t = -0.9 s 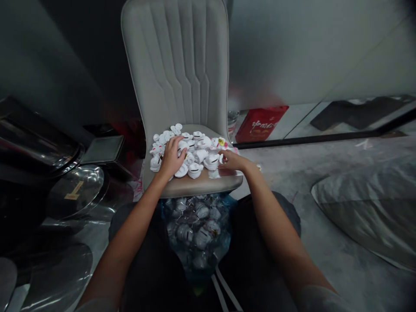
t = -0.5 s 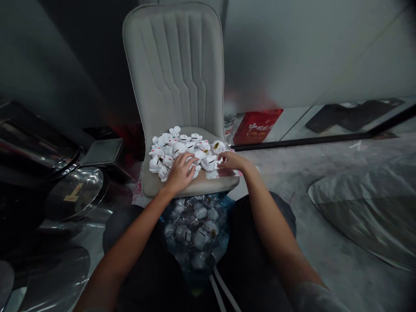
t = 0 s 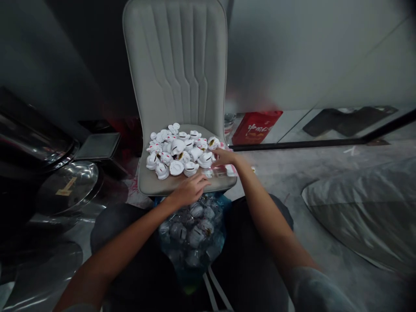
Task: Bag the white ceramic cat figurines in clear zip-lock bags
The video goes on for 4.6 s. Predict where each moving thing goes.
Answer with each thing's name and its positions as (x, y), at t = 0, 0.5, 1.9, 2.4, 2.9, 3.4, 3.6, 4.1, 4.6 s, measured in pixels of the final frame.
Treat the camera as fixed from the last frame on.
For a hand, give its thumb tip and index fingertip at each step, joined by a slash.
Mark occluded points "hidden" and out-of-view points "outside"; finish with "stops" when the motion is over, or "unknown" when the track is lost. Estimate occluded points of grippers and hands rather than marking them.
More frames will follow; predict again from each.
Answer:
clear zip-lock bag: (218, 170) (220, 167) (127, 178) (132, 186) (142, 176) (156, 161) (188, 155) (193, 155) (183, 153)
left hand: (203, 187)/(210, 186) (203, 183)/(210, 174) (190, 177)/(195, 180) (152, 191)/(151, 187) unknown
right hand: (213, 168)/(209, 159) (212, 160)/(212, 160) (142, 185)/(132, 180) (139, 192)/(136, 191) (138, 197)/(129, 189) (183, 176)/(182, 163) (195, 168)/(198, 156) (205, 160)/(203, 158) (202, 146)/(202, 144)

